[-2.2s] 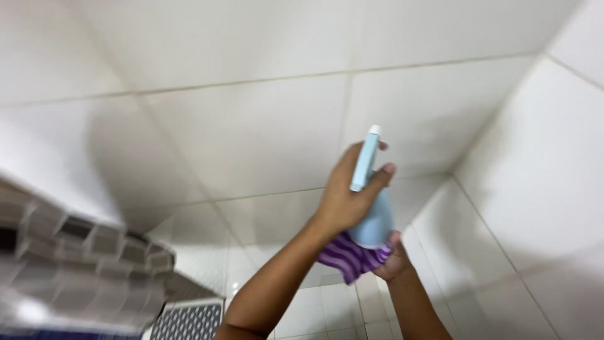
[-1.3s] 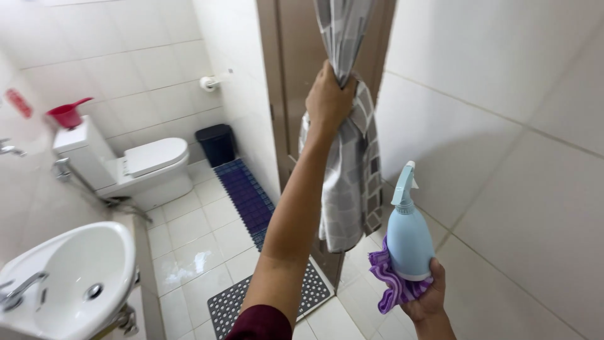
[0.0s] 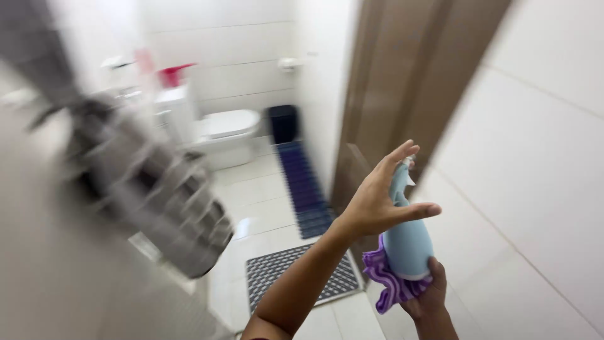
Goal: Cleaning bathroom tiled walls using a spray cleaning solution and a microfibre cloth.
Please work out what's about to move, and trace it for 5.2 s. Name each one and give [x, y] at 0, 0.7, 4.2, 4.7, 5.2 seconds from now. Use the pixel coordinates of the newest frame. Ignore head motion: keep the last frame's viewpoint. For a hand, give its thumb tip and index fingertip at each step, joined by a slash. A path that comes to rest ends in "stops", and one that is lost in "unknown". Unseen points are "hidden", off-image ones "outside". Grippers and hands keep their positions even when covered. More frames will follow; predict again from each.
light blue spray bottle: [407, 231] outside outside outside outside
purple striped microfibre cloth: [391, 280] outside hidden outside outside
left hand: [436, 216]/[409, 144] outside outside outside outside
right hand: [434, 257]/[400, 242] outside unknown

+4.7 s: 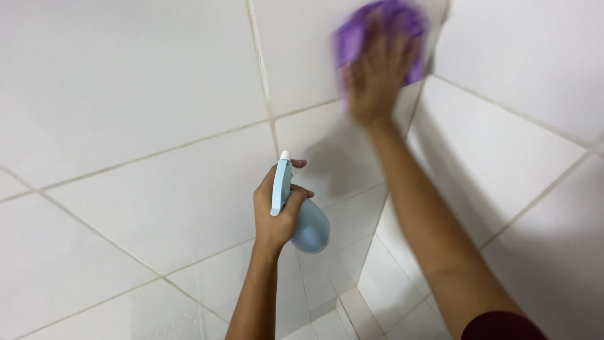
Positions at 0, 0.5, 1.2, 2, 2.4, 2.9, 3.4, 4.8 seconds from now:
light blue spray bottle: [303, 212] [321, 210] [296, 249] [300, 267] [297, 233] [291, 247] [294, 251] [277, 267]
purple striped microfibre cloth: [380, 45] [433, 99] [420, 120] [333, 149] [374, 126] [344, 117] [344, 116] [401, 119]
left hand: [297, 195]/[299, 165] [319, 181]/[325, 174] [293, 238]/[294, 214] [291, 252]/[298, 226] [290, 218]/[300, 202] [284, 230]/[293, 205] [285, 236]/[292, 210] [274, 256]/[281, 228]
right hand: [348, 68]/[366, 25] [439, 111]/[451, 95] [391, 140]/[422, 124] [303, 172]/[305, 148] [346, 138]/[364, 108] [311, 132]/[320, 104] [308, 139]/[318, 110] [362, 136]/[383, 109]

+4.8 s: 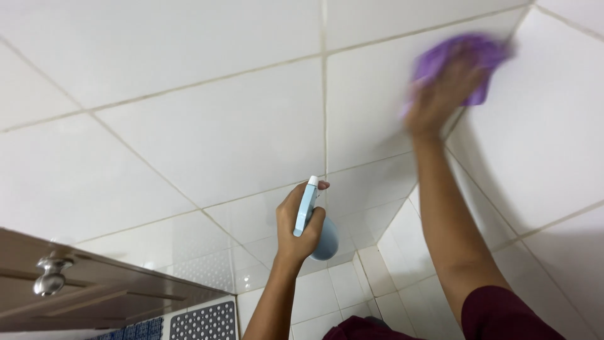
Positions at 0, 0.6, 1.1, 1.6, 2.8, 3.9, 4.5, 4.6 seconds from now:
light blue spray bottle: [318, 225] [318, 224] [308, 231] [316, 225] [216, 263] [207, 277] [204, 260] [204, 258]
purple striped microfibre cloth: [457, 72] [383, 78] [432, 92] [449, 120] [241, 123] [273, 148] [222, 113] [231, 132]
left hand: [315, 214]/[322, 186] [314, 210]/[322, 180] [305, 216]/[315, 188] [307, 212]/[311, 184] [210, 248]/[214, 224] [204, 254]/[211, 228] [193, 243]/[191, 218] [194, 242]/[191, 217]
right hand: [408, 91]/[435, 59] [383, 97]/[402, 68] [385, 116]/[396, 90] [420, 136]/[442, 114] [216, 145]/[218, 107] [258, 159]/[285, 133] [187, 160]/[182, 128] [198, 170]/[193, 142]

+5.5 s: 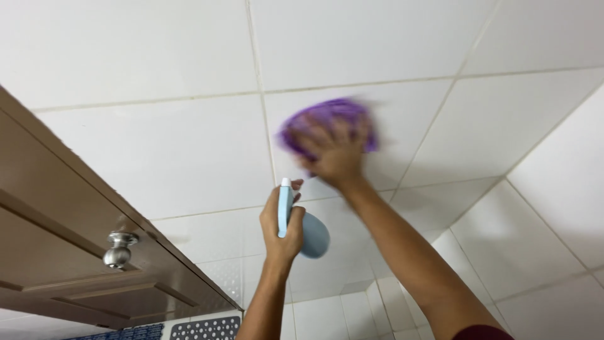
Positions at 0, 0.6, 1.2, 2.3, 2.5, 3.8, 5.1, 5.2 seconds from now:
light blue spray bottle: [305, 225] [313, 231] [311, 238] [306, 248] [315, 251] [298, 240] [304, 244] [306, 247]
purple striped microfibre cloth: [327, 129] [322, 102] [401, 92] [371, 104] [388, 109] [391, 154] [341, 149] [345, 104]
left hand: [297, 210]/[296, 182] [306, 212]/[307, 188] [303, 221]/[304, 197] [301, 231]/[305, 207] [309, 231]/[313, 206] [293, 227]/[298, 203] [301, 228]/[303, 202] [304, 230]/[306, 205]
right hand: [305, 150]/[313, 119] [305, 122]/[325, 90] [382, 97]/[391, 75] [346, 113]/[349, 91] [371, 113]/[391, 89] [358, 163]/[381, 140] [314, 155]/[315, 136] [309, 127]/[313, 101]

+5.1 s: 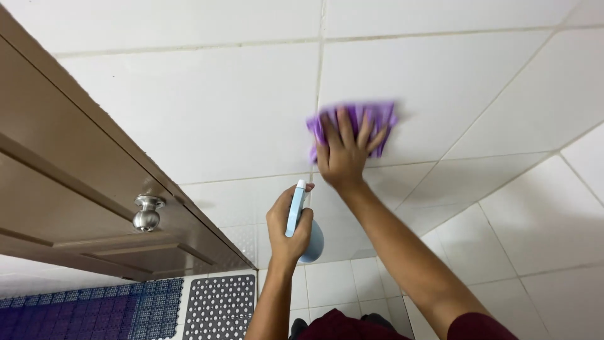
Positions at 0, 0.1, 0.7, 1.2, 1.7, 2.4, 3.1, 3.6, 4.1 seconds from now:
light blue spray bottle: [306, 230] [308, 233] [315, 228] [324, 222] [344, 221] [376, 64] [334, 147] [335, 163] [343, 181]
purple striped microfibre cloth: [352, 129] [359, 78] [345, 138] [359, 156] [410, 132] [452, 100] outside outside outside
left hand: [304, 213]/[307, 186] [306, 216]/[310, 189] [311, 212]/[316, 185] [320, 207]/[328, 180] [343, 198]/[347, 175] outside/[405, 4] [328, 103]/[342, 87] [333, 123]/[344, 105] [341, 147]/[350, 125]
right hand: [322, 135]/[324, 114] [317, 103]/[323, 74] [323, 148]/[328, 125] [326, 167]/[338, 143] [376, 140]/[401, 116] [437, 112]/[458, 82] outside outside outside

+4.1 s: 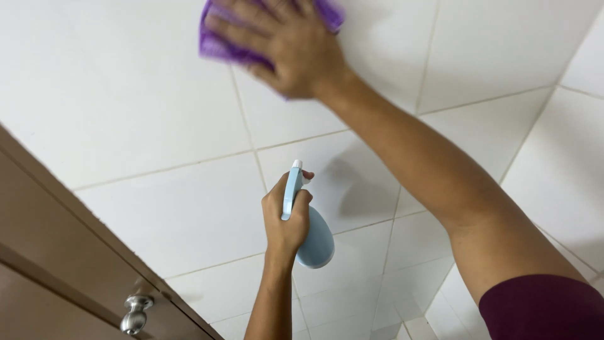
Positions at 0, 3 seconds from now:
purple striped microfibre cloth: [268, 28] [321, 39]
left hand: [301, 195]/[309, 178] [287, 198]/[293, 177]
right hand: [231, 1]/[249, 8] [286, 53]/[285, 14]

